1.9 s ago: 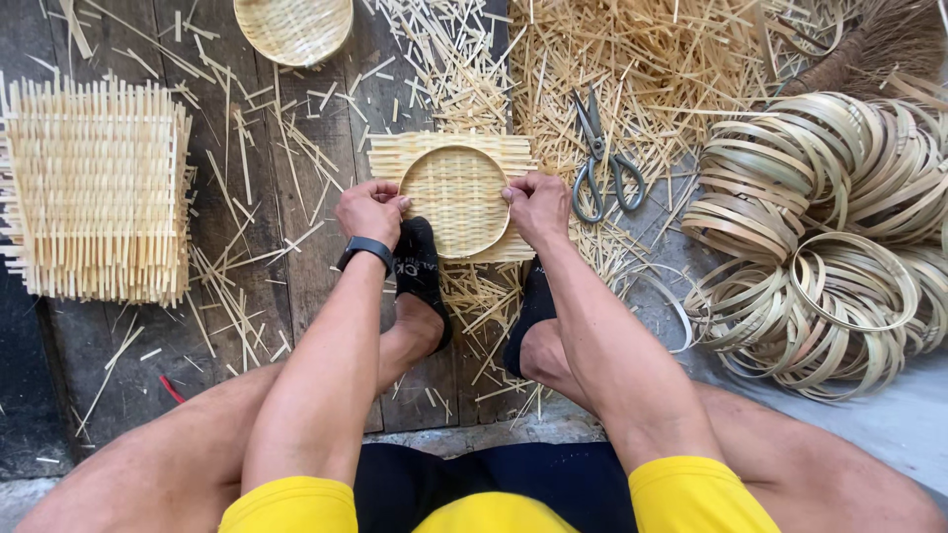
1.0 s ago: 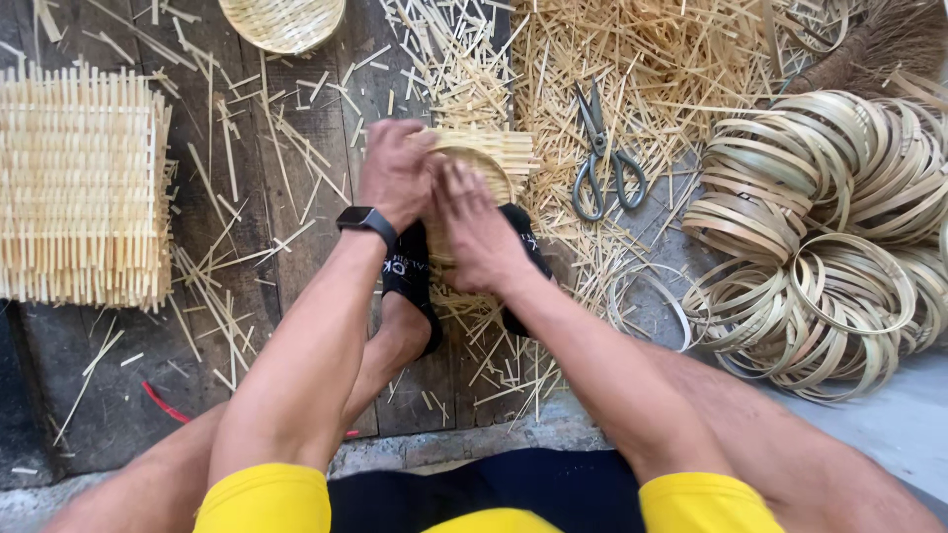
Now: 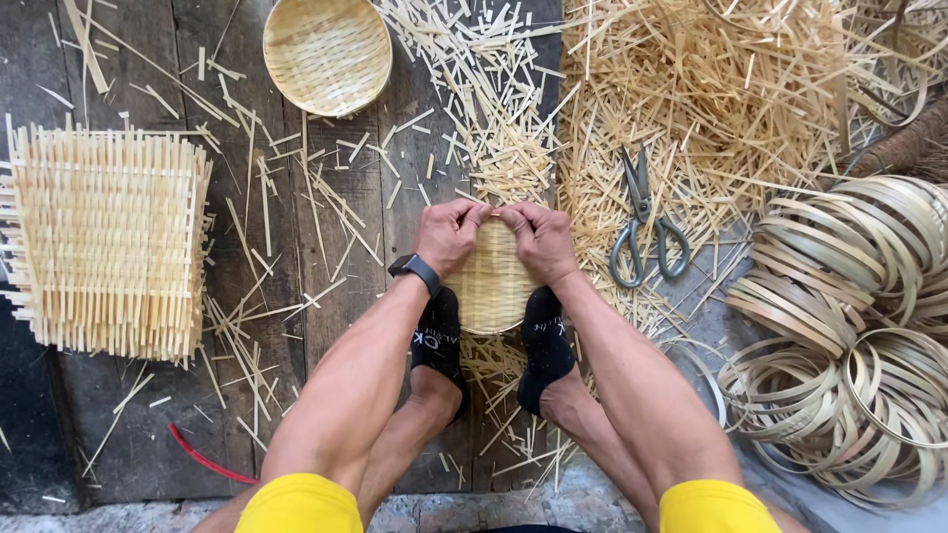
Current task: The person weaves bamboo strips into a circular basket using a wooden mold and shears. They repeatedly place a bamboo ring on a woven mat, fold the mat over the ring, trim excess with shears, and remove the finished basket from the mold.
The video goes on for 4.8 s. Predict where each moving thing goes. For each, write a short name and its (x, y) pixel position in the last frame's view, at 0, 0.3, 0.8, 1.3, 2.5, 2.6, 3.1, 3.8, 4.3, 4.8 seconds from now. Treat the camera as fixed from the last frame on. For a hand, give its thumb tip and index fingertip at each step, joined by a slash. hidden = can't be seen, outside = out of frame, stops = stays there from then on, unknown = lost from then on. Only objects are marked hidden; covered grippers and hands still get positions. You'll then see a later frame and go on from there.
woven bamboo mat shaped into a round basket: (490, 275) (493, 276) (497, 287) (485, 265) (512, 266) (511, 266) (509, 270) (515, 271) (510, 278) (513, 283)
round wooden mold with block handle: hidden hidden (499, 288) (485, 268) (519, 270) (518, 271) (518, 275) (520, 277) (515, 282) (517, 287)
metal shears: (643, 222) (643, 222) (643, 222) (620, 229) (595, 271) (593, 266) (582, 272) (596, 272) (591, 264) (581, 273)
left hand: (483, 208)/(484, 210) (490, 207)/(488, 213) (473, 325)/(482, 319) (517, 297)/(469, 231) (525, 304)/(519, 230) (524, 306)/(524, 233) (522, 313)/(530, 242) (539, 323)/(541, 257) (512, 325)/(541, 285) (506, 330)/(542, 299)
right hand: (504, 214)/(500, 214) (524, 200)/(523, 214) (664, 313)/(671, 304) (611, 279)/(642, 257) (604, 281)/(629, 284) (604, 287)/(632, 276) (593, 301)/(624, 279) (612, 284)/(631, 280) (603, 291)/(634, 270) (595, 293)/(617, 279)

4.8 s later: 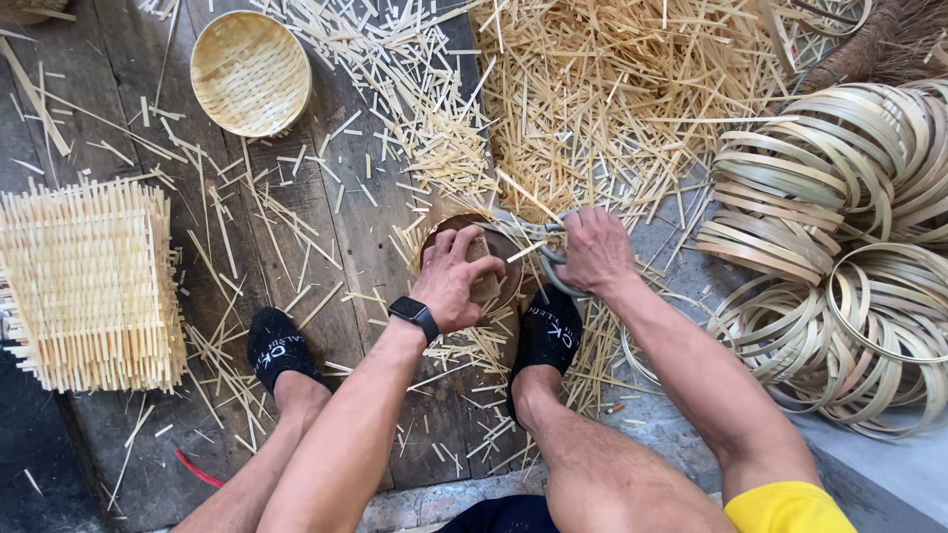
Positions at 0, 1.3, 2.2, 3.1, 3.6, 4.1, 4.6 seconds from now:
woven bamboo mat shaped into a round basket: (467, 261) (461, 264) (468, 269) (496, 279) (497, 279) (487, 268) (482, 279)
round wooden mold with block handle: (471, 264) (465, 265) (469, 270) (480, 286) (482, 278) (470, 262) (468, 273)
metal shears: (542, 237) (536, 240) (543, 238) (612, 215) stops
left hand: (469, 306)/(497, 270) (499, 278)/(436, 237) (478, 316)/(492, 246) (469, 233)/(459, 225) (437, 267)/(429, 259) (428, 286)/(434, 280) (440, 295)/(440, 292)
right hand: (560, 253)/(580, 236) (554, 259)/(578, 244) (561, 253)/(583, 236) (516, 255)/(522, 255) (528, 263)/(534, 261) (517, 276)/(517, 282) (514, 279)/(515, 292)

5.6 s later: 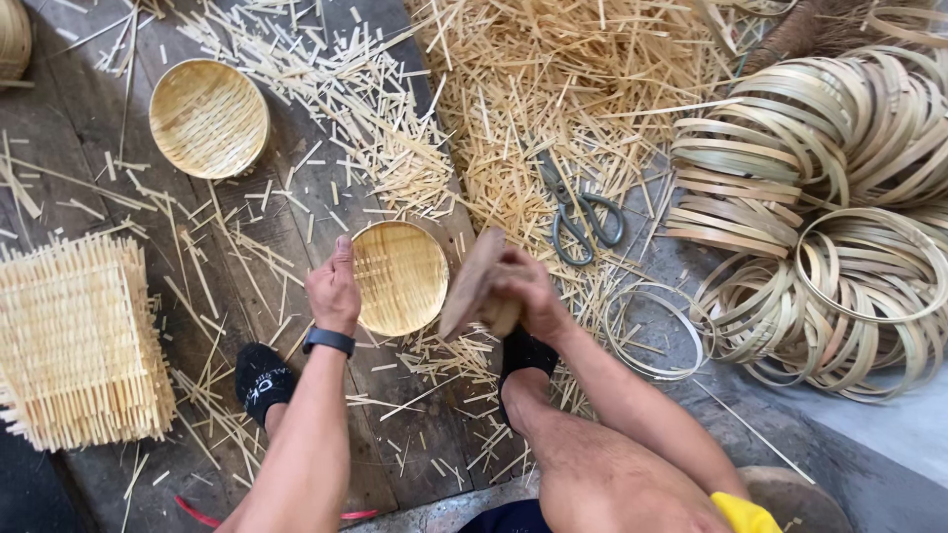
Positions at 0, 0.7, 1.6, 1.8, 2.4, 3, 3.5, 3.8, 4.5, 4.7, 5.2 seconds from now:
woven bamboo mat shaped into a round basket: (397, 278) (391, 253) (228, 119) (224, 116) (215, 91) stops
round wooden mold with block handle: (480, 287) (480, 302) (488, 300) (487, 298) (413, 261) (411, 263) hidden hidden hidden hidden hidden
square woven bamboo mat: (74, 341) (74, 341) (74, 341) (74, 341) (74, 341) outside (401, 257) (392, 263) (430, 262) stops
thin bamboo ring: (872, 265) (872, 265) (872, 265) (872, 265) (872, 265) (872, 265) (872, 265) (872, 265) (910, 262) (906, 254) (939, 269)
left hand: (343, 240)/(360, 267) (417, 300)/(423, 275) (245, 168)/(252, 154) (258, 170)/(244, 147) (320, 258)/(304, 245) (21, 348)/outside (391, 320)/(361, 287) (350, 287)/(341, 274) (317, 258)/(269, 242) (329, 247)/(283, 229) (359, 248)/(323, 224)
right hand: (494, 284)/(487, 260) (501, 302)/(494, 281) (513, 298)/(502, 273) (508, 295)/(499, 270) (446, 244)/(441, 239) (476, 241)/(474, 229) (446, 253)/(449, 238) (446, 254)/(456, 239) (836, 278)/(870, 270) (858, 286)/(865, 293) (905, 289)/(906, 290)

